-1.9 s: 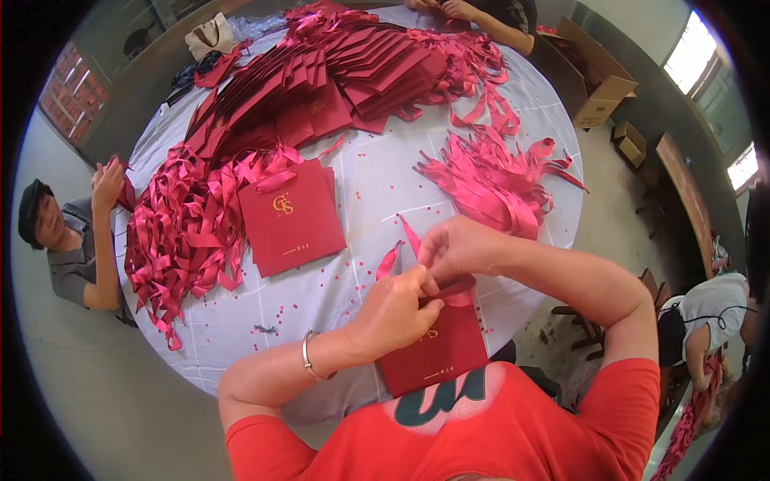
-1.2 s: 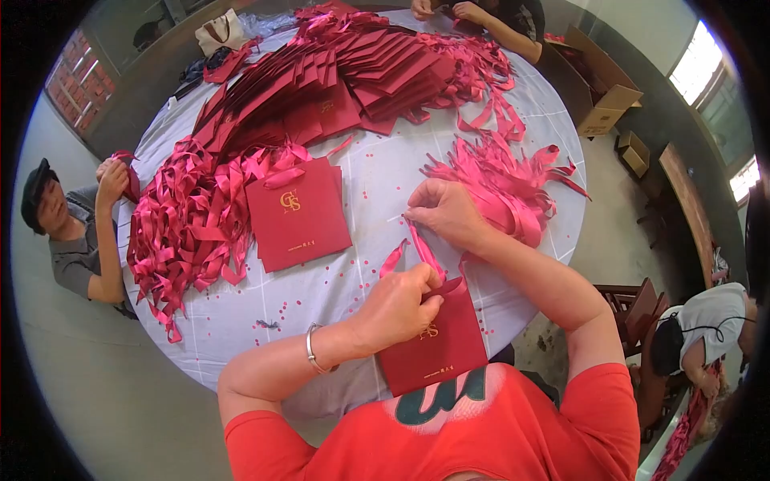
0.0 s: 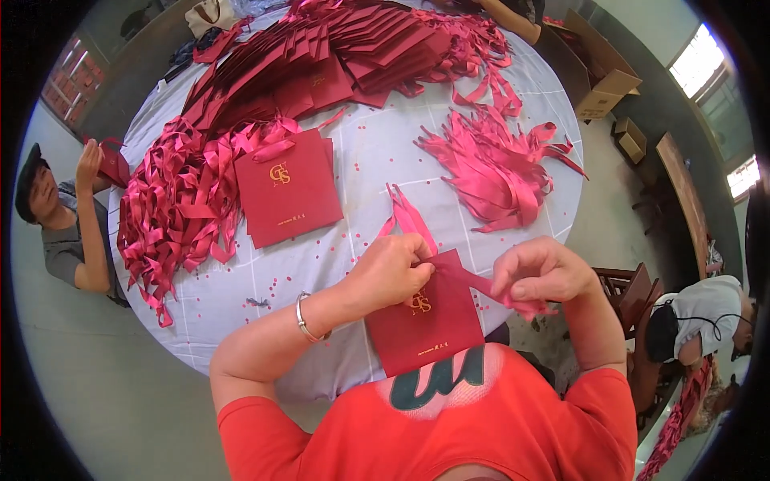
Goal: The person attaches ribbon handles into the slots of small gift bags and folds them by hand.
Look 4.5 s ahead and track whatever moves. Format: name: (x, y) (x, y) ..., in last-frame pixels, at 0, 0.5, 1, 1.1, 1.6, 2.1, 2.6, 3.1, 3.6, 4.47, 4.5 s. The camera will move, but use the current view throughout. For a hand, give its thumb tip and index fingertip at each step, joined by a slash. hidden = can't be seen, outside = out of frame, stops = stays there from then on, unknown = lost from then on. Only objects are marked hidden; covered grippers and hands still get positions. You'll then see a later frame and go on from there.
red gift bag with gold logo: (425, 315) (425, 316) (429, 314) (429, 309) (449, 305) (445, 307) (448, 307) (448, 305) (447, 310) (456, 306) (457, 306)
pink satin ribbon: (479, 284) (476, 256) (445, 257) (446, 253) (468, 247) (436, 264) hidden hidden hidden (467, 288) (470, 287)
left hand: (429, 268)/(424, 264) (423, 265)/(420, 252) (407, 265)/(419, 257) (404, 266)/(417, 259) (404, 269)/(417, 271) (405, 274)/(414, 282) (419, 279)/(424, 279) (427, 273)/(418, 279) (419, 267)/(422, 271) (412, 277)/(421, 276) (414, 279)/(422, 275)
right hand: (512, 295)/(492, 284) (491, 231)/(500, 224) (450, 264)/(452, 253) (455, 259)/(457, 250) (469, 247)/(475, 241) (442, 266)/(448, 258) (447, 263)/(442, 253) (453, 267)/(457, 259) (441, 281)/(441, 274) (434, 265)/(438, 254) (433, 258)/(434, 247)

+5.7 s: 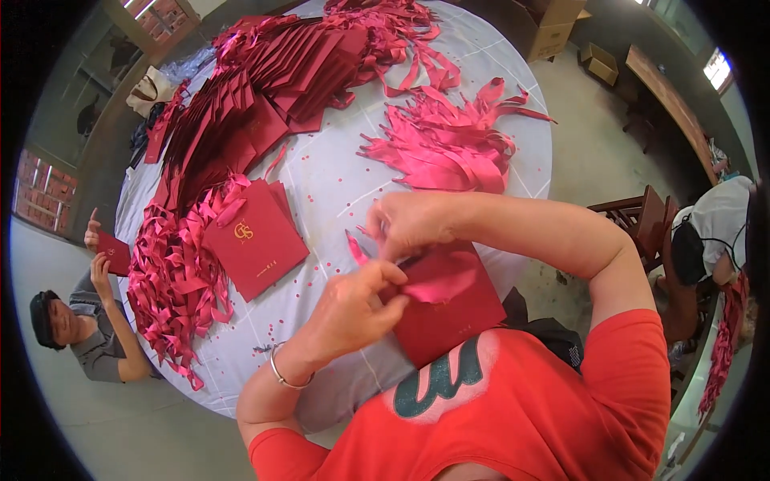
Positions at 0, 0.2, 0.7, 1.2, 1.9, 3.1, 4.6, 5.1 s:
red gift bag with gold logo: (445, 304) (448, 302) (437, 299) (432, 302) (435, 301) (438, 303) (301, 195) (263, 237)
pink satin ribbon: (440, 286) (424, 272) (409, 270) (406, 274) (407, 270) (403, 269) (284, 144) (233, 206)
left hand: (401, 300)/(400, 283) (407, 310)/(404, 290) (372, 280)/(360, 270) (391, 266)/(376, 281) (383, 253)/(378, 262) (386, 290)/(378, 272) (227, 216)/(210, 201) (152, 235)/(141, 224)
right hand: (390, 269)/(379, 240) (367, 209)/(367, 188) (442, 224)/(457, 214) (438, 261)/(452, 240) (403, 232)/(408, 208) (379, 254)/(384, 234) (353, 129)/(357, 130) (264, 183)/(269, 177)

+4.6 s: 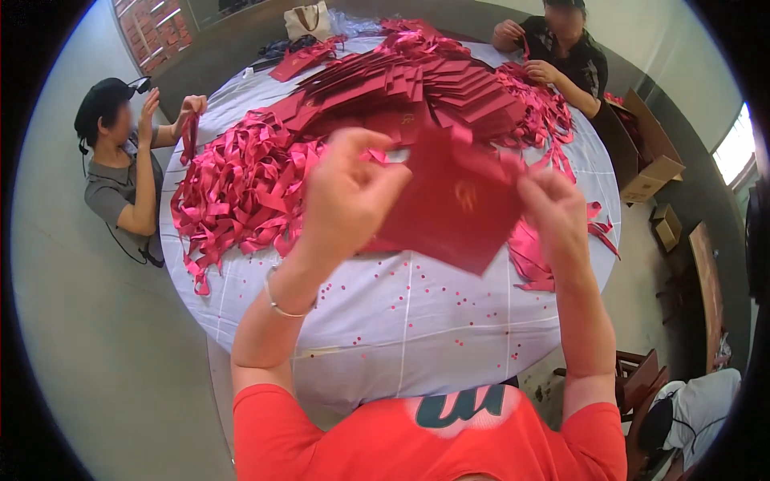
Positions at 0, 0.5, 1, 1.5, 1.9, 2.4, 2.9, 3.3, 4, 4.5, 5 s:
red gift bag with gold logo: (455, 202) (370, 210) (364, 217) stops
pink satin ribbon: (481, 160) (369, 168) (365, 179) stops
red gift bag with gold logo: hidden hidden hidden hidden hidden hidden (518, 129) (541, 163) (475, 228) (477, 241) (457, 312)
small stack of red gift bags: hidden hidden hidden hidden (488, 115) (479, 110) (500, 139) (523, 191) (496, 209) (477, 231) (477, 231)
left hand: (393, 174)/(385, 152) (327, 134)/(316, 117) (394, 219)/(379, 203) (414, 246)/(399, 233) (419, 254)/(403, 242) (421, 258)/(405, 245) (422, 261)/(408, 247) (432, 249)/(417, 240) (440, 254)/(438, 231) (444, 266)/(445, 240) (450, 277)/(453, 268)
right hand: (518, 183)/(516, 185) (405, 169)/(406, 167) (544, 235)/(545, 228) (496, 196)/(504, 187) (479, 112)/(482, 124) (473, 94)/(479, 107) (531, 130)/(525, 127) (557, 176)/(547, 168) (487, 192)/(482, 165) (488, 276)/(502, 242) (470, 344)/(485, 316)

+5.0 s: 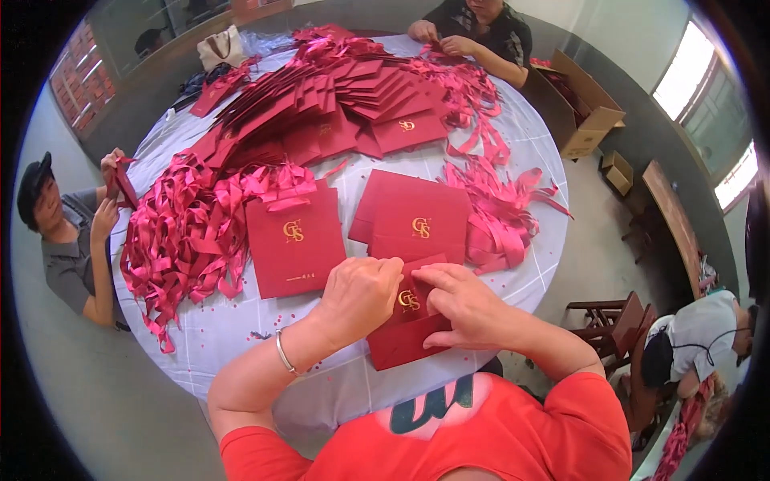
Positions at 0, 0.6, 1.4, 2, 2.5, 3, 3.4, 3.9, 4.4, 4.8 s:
red gift bag with gold logo: (410, 315) (420, 344) (418, 342) (421, 344) stops
pink satin ribbon: hidden hidden (502, 229) (476, 273) (494, 268) (451, 276) (445, 292) (438, 297) stops
left hand: (395, 282)/(395, 272) (412, 308)/(404, 295) (411, 308)/(405, 303) (418, 300)/(416, 293) (419, 297)/(411, 298) (413, 312)/(414, 309) (422, 319)/(436, 310) (422, 316)/(435, 312) (424, 317)/(438, 311) (415, 311)/(425, 314)
right hand: (433, 342)/(440, 312) (456, 290)/(464, 274) (502, 232)/(500, 227) (454, 294)/(452, 287) (436, 289)/(439, 282) (460, 279)/(461, 269) (449, 293)/(448, 289) (441, 299)/(441, 295) stops

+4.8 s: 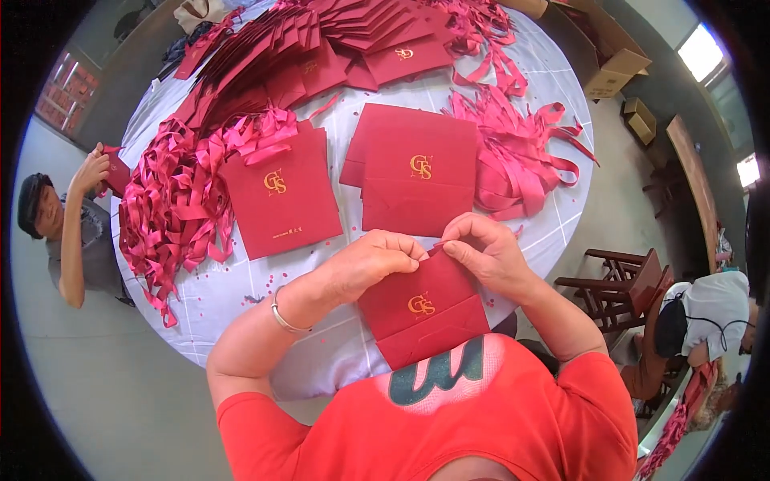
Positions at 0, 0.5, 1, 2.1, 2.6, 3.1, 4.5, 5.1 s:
red gift bag with gold logo: (422, 308) (421, 308) (420, 306) (427, 312) (430, 315) (428, 310) (434, 316) (439, 321)
pink satin ribbon: (438, 249) (478, 236) (477, 246) (446, 255) (444, 255) (468, 247) (463, 270) (475, 281)
left hand: (416, 266)/(428, 267) (414, 264)/(424, 267) (411, 266)/(424, 268) (418, 271)/(433, 269) (425, 282)/(437, 270) (423, 273)/(434, 269) (428, 282)/(429, 270) (435, 292)/(424, 277)
right hand: (448, 248)/(447, 244) (453, 272)/(459, 264) (446, 292)/(445, 285) (452, 260)/(450, 251) (447, 256)/(447, 248) (468, 265)/(472, 256) (448, 277)/(454, 260) (433, 275)/(418, 266)

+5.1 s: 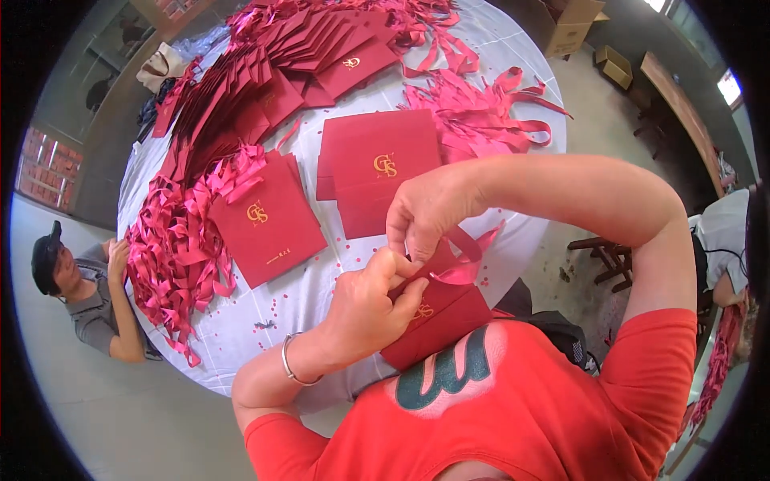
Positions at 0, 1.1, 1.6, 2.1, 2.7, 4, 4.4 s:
red gift bag with gold logo: (431, 309) (426, 301) (426, 302) (425, 307) (427, 303) (441, 289) (441, 289)
pink satin ribbon: (463, 262) (459, 249) (451, 234) (422, 251) (416, 246) stops
left hand: (422, 281)/(406, 269) (416, 263)/(420, 249) (415, 263)/(418, 252) (397, 269)/(403, 249) (382, 283)/(391, 276) (397, 266)/(408, 268) (394, 274)/(407, 271)
right hand: (419, 266)/(404, 260) (499, 253)/(475, 235) (543, 253)/(506, 197) (430, 252)/(419, 244) (442, 246)/(429, 240) (439, 236)/(438, 228) (437, 237)/(436, 228)

